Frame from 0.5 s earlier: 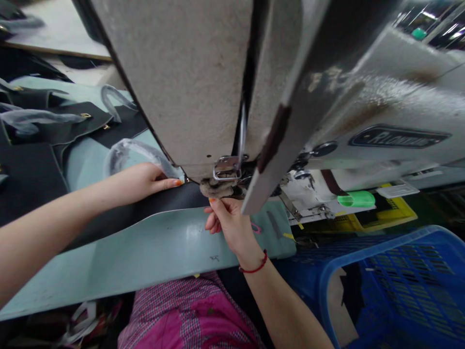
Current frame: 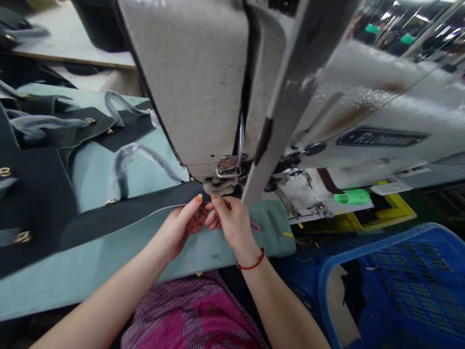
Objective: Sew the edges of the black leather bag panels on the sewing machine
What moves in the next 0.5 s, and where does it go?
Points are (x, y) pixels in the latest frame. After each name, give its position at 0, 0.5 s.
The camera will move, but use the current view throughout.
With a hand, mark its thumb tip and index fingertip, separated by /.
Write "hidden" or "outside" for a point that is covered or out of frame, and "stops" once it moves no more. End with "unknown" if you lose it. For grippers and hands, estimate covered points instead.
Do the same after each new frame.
left hand: (204, 201)/(211, 211) (213, 194)/(204, 209)
right hand: (212, 191)/(205, 210) (216, 228)/(208, 246)

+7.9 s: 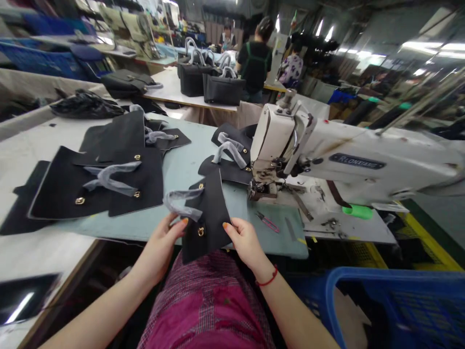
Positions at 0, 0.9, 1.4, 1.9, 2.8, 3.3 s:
black leather panel with wrapped handle: (206, 215) (212, 180) (229, 172) (231, 181) (231, 174) (229, 176)
left hand: (189, 221)/(187, 212) (219, 199)/(219, 196) (238, 185)/(235, 185) (241, 180)/(239, 179) (243, 186)/(240, 185) (242, 184)/(240, 185)
right hand: (221, 223)/(223, 236) (249, 215)/(237, 223) (250, 196)/(243, 207) (253, 191)/(245, 202) (250, 192)/(241, 204) (249, 189)/(239, 199)

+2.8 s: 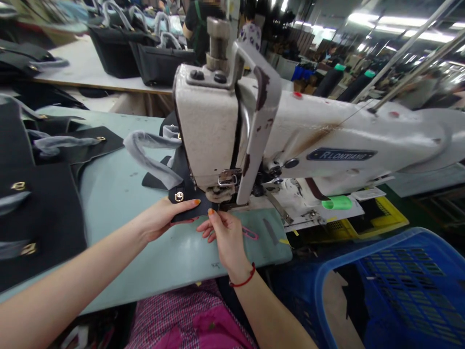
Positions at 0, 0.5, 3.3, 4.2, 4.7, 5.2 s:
black leather panel with wrapped handle: (158, 177) (158, 177) hidden hidden hidden (182, 115)
black leather panel with wrapped handle: (187, 182) (185, 186) (156, 226) stops
pink thread snips: (249, 233) (249, 233) (221, 226) hidden hidden (255, 228)
right hand: (211, 208)/(202, 226) (210, 204)/(197, 221) (214, 228)/(215, 233) unknown

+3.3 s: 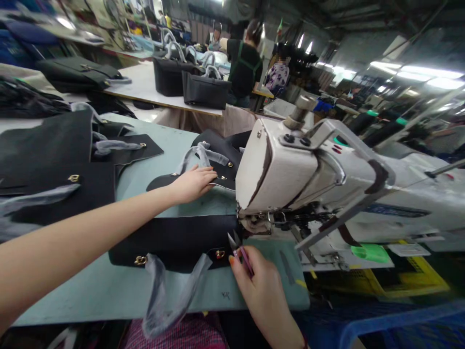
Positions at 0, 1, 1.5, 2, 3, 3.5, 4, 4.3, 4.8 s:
black leather panel with wrapped handle: (174, 242) (174, 242) (174, 242) (174, 242) (173, 252) (167, 257) (172, 238) (178, 233) (170, 234)
pink thread snips: (241, 254) hidden hidden (273, 263) stops

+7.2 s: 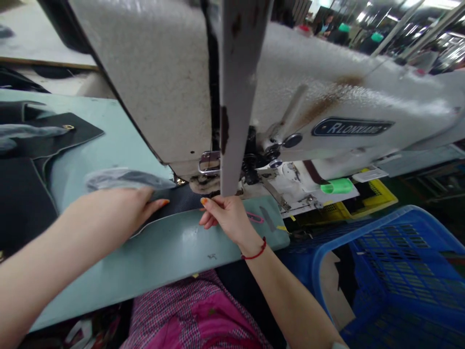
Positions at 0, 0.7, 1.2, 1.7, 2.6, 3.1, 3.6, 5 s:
black leather panel with wrapped handle: (160, 207) (150, 209) (150, 210) (146, 206) (162, 244) (161, 250) (179, 268) (205, 261)
right hand: (200, 197)/(203, 216) (203, 200)/(202, 214) (214, 237)/(209, 247) (213, 238)/(207, 246) (218, 238)/(214, 246) (194, 203)/(187, 215) (198, 204)/(203, 224) (208, 253)/(209, 239)

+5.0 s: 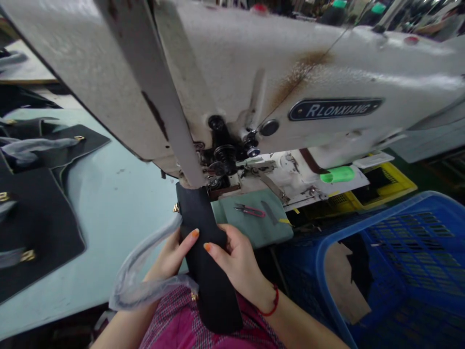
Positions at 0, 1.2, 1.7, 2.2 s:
black leather panel with wrapped handle: (206, 254) (205, 263) (200, 249) (197, 228)
left hand: (195, 229)/(196, 221) (198, 219)/(199, 216) unknown
right hand: (206, 246)/(209, 233) (211, 230)/(222, 245) (205, 213)/(214, 227) (202, 199)/(209, 213)

